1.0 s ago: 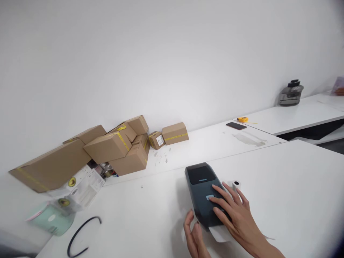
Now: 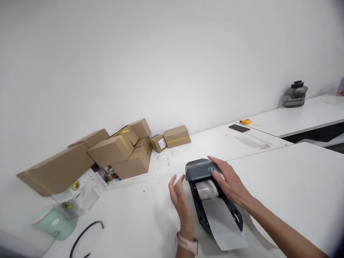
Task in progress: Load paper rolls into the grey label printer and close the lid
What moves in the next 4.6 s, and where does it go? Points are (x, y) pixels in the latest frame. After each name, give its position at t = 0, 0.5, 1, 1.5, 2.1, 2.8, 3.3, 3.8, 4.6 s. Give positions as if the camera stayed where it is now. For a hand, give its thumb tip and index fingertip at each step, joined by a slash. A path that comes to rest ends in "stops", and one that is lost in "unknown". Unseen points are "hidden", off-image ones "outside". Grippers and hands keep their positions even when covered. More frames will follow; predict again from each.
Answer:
large white label roll: (206, 189) (206, 189) (206, 192) (208, 191) (230, 157) (222, 167) stops
small white paper roll: (241, 191) (241, 191) (241, 191) (241, 191) (241, 191) (241, 191) (239, 189) (206, 188) (206, 191)
left hand: (179, 184)/(178, 177) (193, 183)/(190, 178) (193, 183)/(187, 176) (192, 182)/(183, 177) (192, 182)/(184, 178) (192, 181)/(184, 178) (193, 182)/(185, 177) (194, 182)/(185, 178) (193, 189)/(188, 180)
right hand: (213, 172)/(209, 158) (195, 134)/(194, 138) (201, 186)/(196, 180) (212, 201)/(198, 187) (234, 160)/(225, 146) (222, 170)/(219, 159) (241, 193)/(234, 190) (209, 193)/(207, 189) (201, 191)/(200, 189)

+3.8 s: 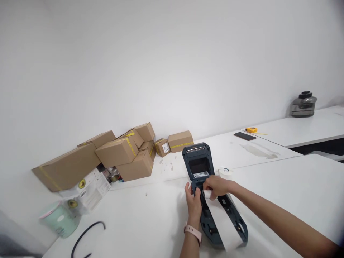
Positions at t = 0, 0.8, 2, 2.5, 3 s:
small white paper roll: (210, 193) (209, 197) (216, 201) stops
left hand: (197, 187)/(189, 182) (197, 194)/(191, 184) unknown
right hand: (213, 200)/(210, 195) (204, 197)/(203, 195) (200, 142)/(196, 147) (230, 212)/(222, 206) (233, 213)/(237, 204)

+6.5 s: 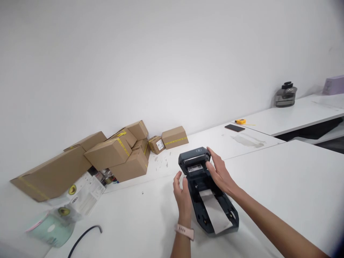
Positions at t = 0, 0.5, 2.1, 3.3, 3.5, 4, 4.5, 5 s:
large white label roll: (217, 166) (217, 166) (217, 166) (214, 166) (201, 181) (201, 186) (201, 190) (203, 189)
small white paper roll: (206, 194) (206, 194) (239, 179) hidden hidden hidden (232, 180) (232, 180)
left hand: (184, 178)/(181, 173) (196, 180)/(186, 174) (191, 181)/(183, 172) stops
right hand: (207, 162)/(208, 149) (199, 150)/(200, 138) (240, 182)/(236, 177) (215, 175)/(206, 166) (208, 190)/(194, 177) (206, 196)/(191, 182) (203, 200)/(194, 187) (191, 135)/(187, 136)

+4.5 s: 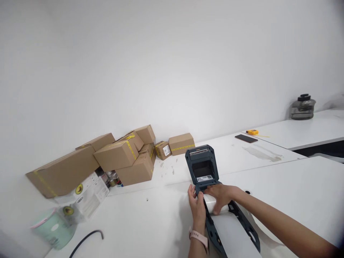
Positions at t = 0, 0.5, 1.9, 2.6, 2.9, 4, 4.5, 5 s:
left hand: (200, 192)/(192, 185) (202, 191)/(196, 186) (215, 225)/(204, 218) (214, 226)/(204, 219) (218, 230)/(206, 221) unknown
right hand: (216, 215)/(206, 199) (205, 143)/(199, 143) (244, 215)/(239, 207) (244, 217)/(237, 207) (244, 216)/(238, 206) (237, 229)/(227, 217) (247, 228)/(239, 206) (254, 221)/(241, 201)

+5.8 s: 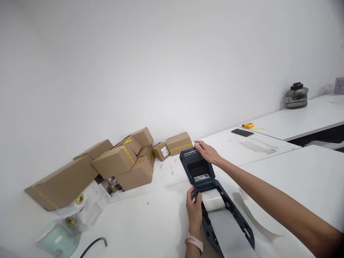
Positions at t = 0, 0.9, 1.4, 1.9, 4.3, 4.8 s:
large white label roll: (212, 200) (209, 201) (218, 193) (231, 169) (226, 176) (226, 176)
small white paper roll: (242, 192) (242, 192) (242, 192) hidden (213, 199) (215, 208)
left hand: (199, 192)/(195, 188) (199, 192)/(191, 182) (196, 191)/(187, 184) (197, 191)/(188, 185) (219, 218)/(201, 194) (234, 235)/(234, 232)
right hand: (195, 143)/(194, 142) (214, 212)/(199, 194) (229, 204)/(208, 189) (236, 170)/(222, 158) (201, 199)/(198, 193) (217, 213)/(213, 207)

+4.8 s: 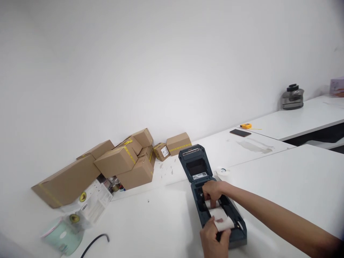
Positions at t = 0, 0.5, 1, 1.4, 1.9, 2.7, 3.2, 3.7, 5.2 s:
right hand: (214, 208)/(210, 203) (190, 146)/(187, 145) (214, 187)/(207, 184) (226, 214)/(217, 203) (230, 217)/(219, 202) (232, 217)/(220, 205) (228, 220)/(217, 210) (230, 223)/(219, 205) (212, 203)/(210, 204)

